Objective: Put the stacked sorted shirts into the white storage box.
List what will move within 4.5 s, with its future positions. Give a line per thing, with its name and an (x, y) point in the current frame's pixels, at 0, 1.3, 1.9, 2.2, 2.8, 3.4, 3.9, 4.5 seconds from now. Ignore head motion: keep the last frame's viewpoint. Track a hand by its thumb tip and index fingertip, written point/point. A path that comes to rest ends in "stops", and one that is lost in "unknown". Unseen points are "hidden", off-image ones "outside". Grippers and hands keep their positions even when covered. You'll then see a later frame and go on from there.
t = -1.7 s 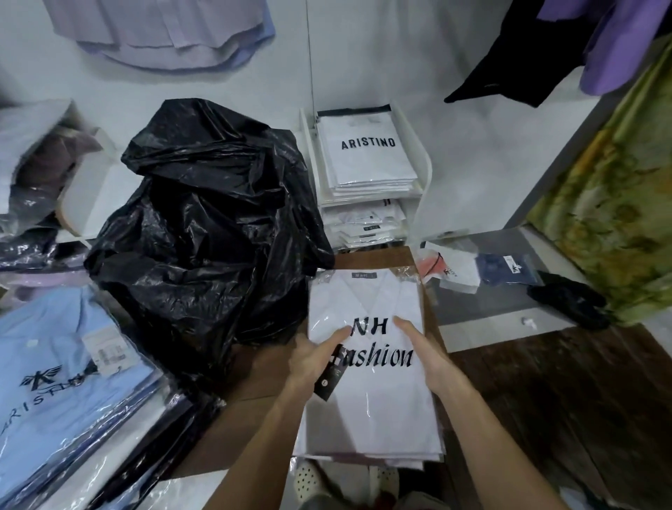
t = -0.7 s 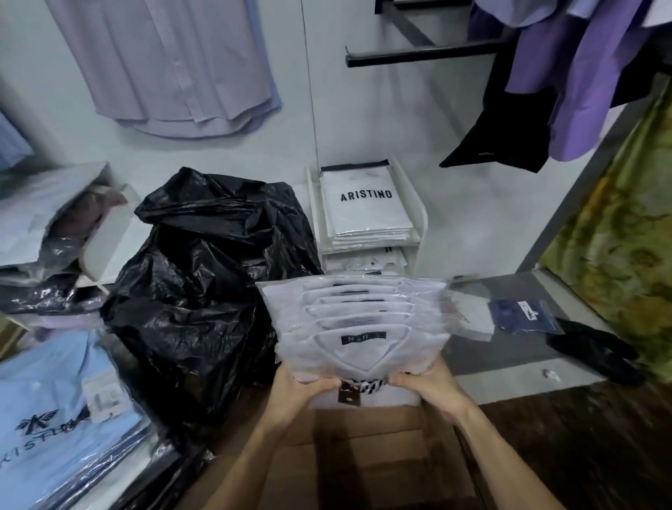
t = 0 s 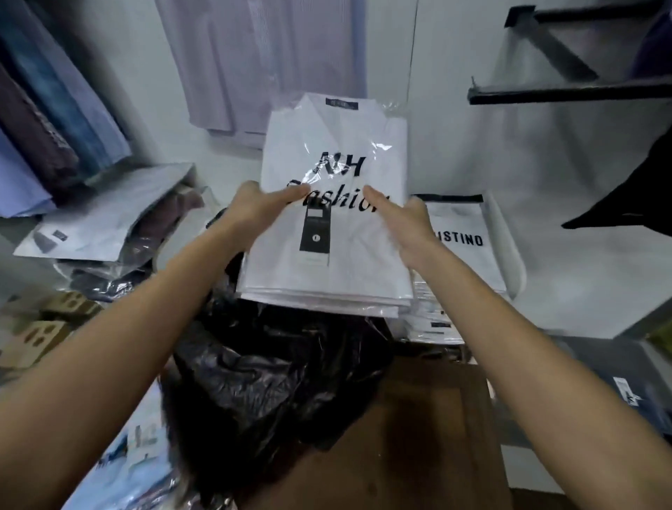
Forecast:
stack of packaged white NH Fashion shirts: (331, 205) (329, 235) (334, 236) stops
stack of packaged shirts with light blue Aristino polo: (126, 457) (126, 457) (126, 457) (83, 463) (93, 452) (106, 449) (131, 443) (92, 417)
left hand: (310, 183)/(290, 197) (297, 236)/(295, 227) (132, 341)/(135, 330) (41, 413)/(12, 410) (40, 441)/(78, 459) (49, 435)/(73, 449) (77, 437)/(108, 443) (52, 419)/(80, 400)
right hand: (361, 181)/(389, 194) (309, 235)/(323, 222) (145, 363)/(154, 350) (115, 401)/(131, 411) (86, 423)/(125, 424) (93, 412)/(138, 408) (127, 410)/(144, 418) (90, 413)/(136, 375)

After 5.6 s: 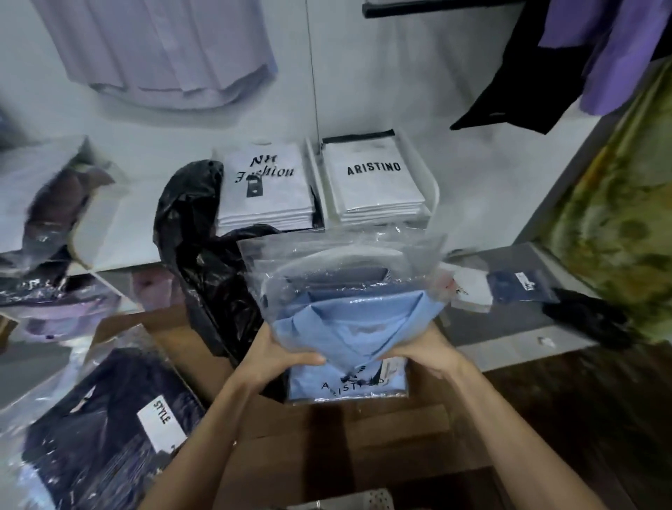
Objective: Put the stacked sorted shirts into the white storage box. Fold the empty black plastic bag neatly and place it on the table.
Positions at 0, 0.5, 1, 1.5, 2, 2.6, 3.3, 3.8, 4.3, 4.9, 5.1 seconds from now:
stack of packaged shirts with light blue Aristino polo: (344, 331) (279, 262) (60, 135) (125, 192) (103, 190) (91, 220) stops
stack of packaged navy shirts with STYLE tag: (105, 431) (105, 431) (105, 431) (105, 431) (105, 431) (146, 445) (100, 407) (99, 378) (70, 206) (130, 177) (125, 178)
left hand: (323, 366)/(311, 341) (256, 281)/(231, 254) (29, 103)/(14, 118) (129, 182)/(113, 178) (79, 206)/(77, 202) (30, 445)/(18, 444) (37, 439)/(17, 436) (62, 425)/(38, 424) (13, 203)/outside (112, 160)/(87, 152) (106, 162)/(82, 151)
right hand: (377, 363)/(375, 321) (308, 274)/(311, 239) (80, 101)/(139, 111) (146, 175)/(180, 167) (121, 190)/(147, 179) (141, 359)/(169, 359) (120, 382)/(118, 364) (120, 385)/(126, 376) (76, 194)/(113, 182) (127, 161)/(167, 141) (136, 172)/(182, 149)

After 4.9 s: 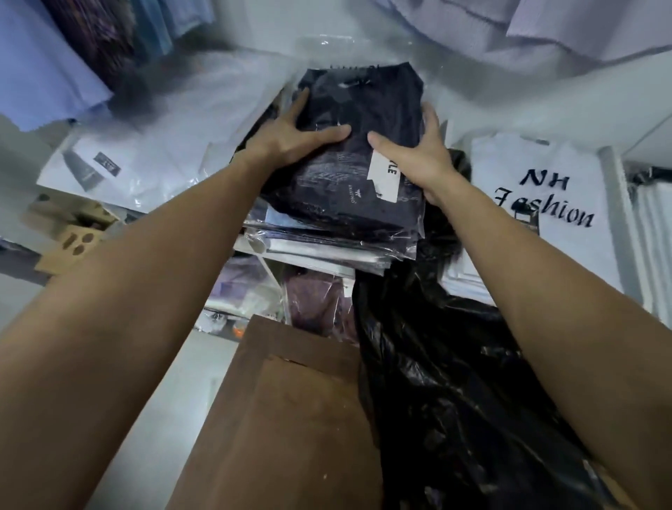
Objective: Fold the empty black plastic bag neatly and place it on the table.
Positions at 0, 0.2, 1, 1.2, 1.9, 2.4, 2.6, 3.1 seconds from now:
black plastic bag: (472, 400) (472, 400) (468, 456) (477, 470) outside outside outside (441, 463)
left hand: (352, 129)/(307, 93) (346, 133)/(306, 94) (407, 363)/(393, 319) (405, 402)/(427, 372) outside/(388, 470) (373, 421)/(350, 380) (494, 368)/(481, 337) (407, 367)/(411, 330)
right hand: (368, 135)/(421, 106) (376, 158)/(435, 125) (504, 412)/(505, 373) (537, 425)/(551, 397) (583, 502)/(572, 477) (561, 354)/(551, 345) (534, 313)/(516, 318) (517, 265)/(507, 271)

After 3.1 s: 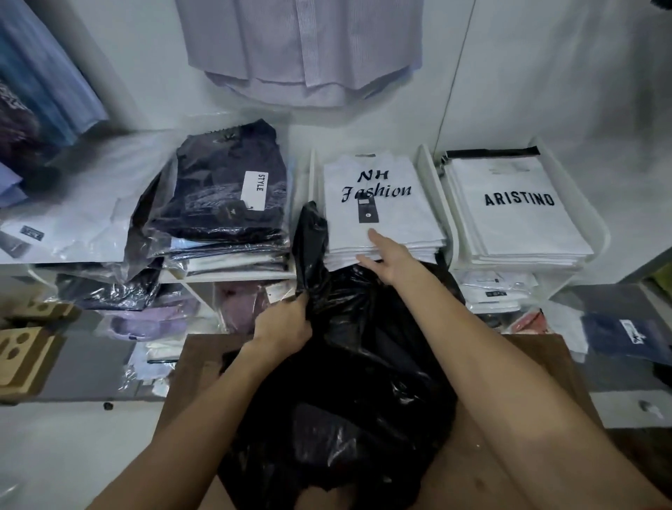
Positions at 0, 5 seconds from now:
black plastic bag: (341, 384) outside
right hand: (365, 230)/(370, 240) (310, 321)/(310, 329)

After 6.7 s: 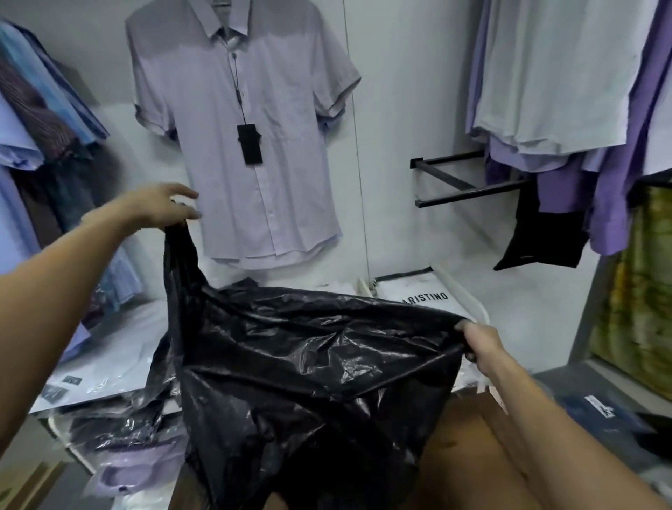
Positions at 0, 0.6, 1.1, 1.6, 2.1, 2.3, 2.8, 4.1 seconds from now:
black plastic bag: (310, 384) (344, 372) (335, 330) (291, 328) (290, 320) (309, 307) (310, 268) (223, 306)
left hand: (201, 214)/(199, 201) (411, 228)/(397, 233) (273, 155)/(278, 139) (236, 159)/(245, 149) (214, 152)/(219, 159) (197, 156)/(205, 164) (134, 191)/(117, 194) (183, 118)/(186, 125)
right hand: (456, 330)/(456, 330) (389, 193)/(381, 185) (397, 286)/(381, 275) (379, 283)/(392, 311) (374, 319)/(364, 331) (388, 274)/(387, 270) (425, 153)/(443, 127) (339, 337)/(348, 350)

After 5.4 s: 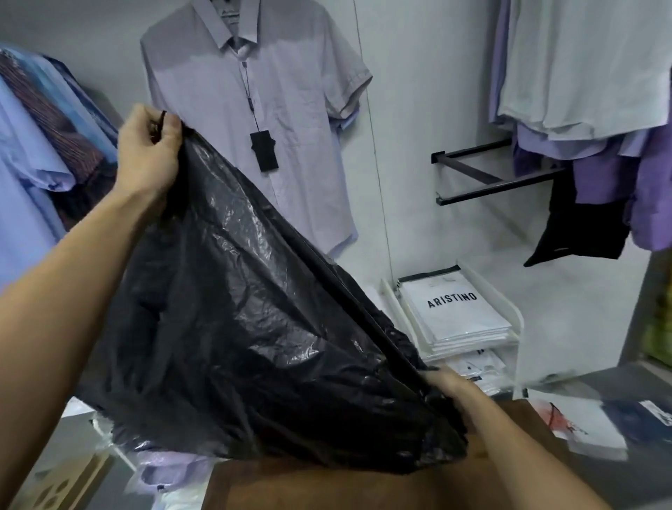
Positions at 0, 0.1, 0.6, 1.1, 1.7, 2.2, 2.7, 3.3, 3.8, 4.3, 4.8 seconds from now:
black plastic bag: (252, 326) (253, 328) (264, 317) (257, 318) (264, 311) (268, 317) (278, 329) (295, 308) (306, 295) (298, 267) (282, 254)
left hand: (172, 116)/(171, 131) (180, 113)/(175, 127) (162, 106)/(159, 108) (210, 93)/(202, 109) (212, 85)/(211, 107) (242, 115)/(229, 128) (312, 139)/(300, 137) (225, 254)/(213, 245) (174, 232)/(154, 232) (83, 122)/(104, 136) (79, 111)/(108, 131)
right hand: (415, 382)/(418, 386) (432, 380)/(426, 385) (470, 370)/(462, 367) (437, 397)/(452, 417) (452, 384)/(448, 409) (457, 393)/(463, 405) (276, 158)/(296, 147) (450, 111)/(439, 122) (499, 122)/(487, 137) (549, 89)/(527, 103) (508, 117)/(523, 108)

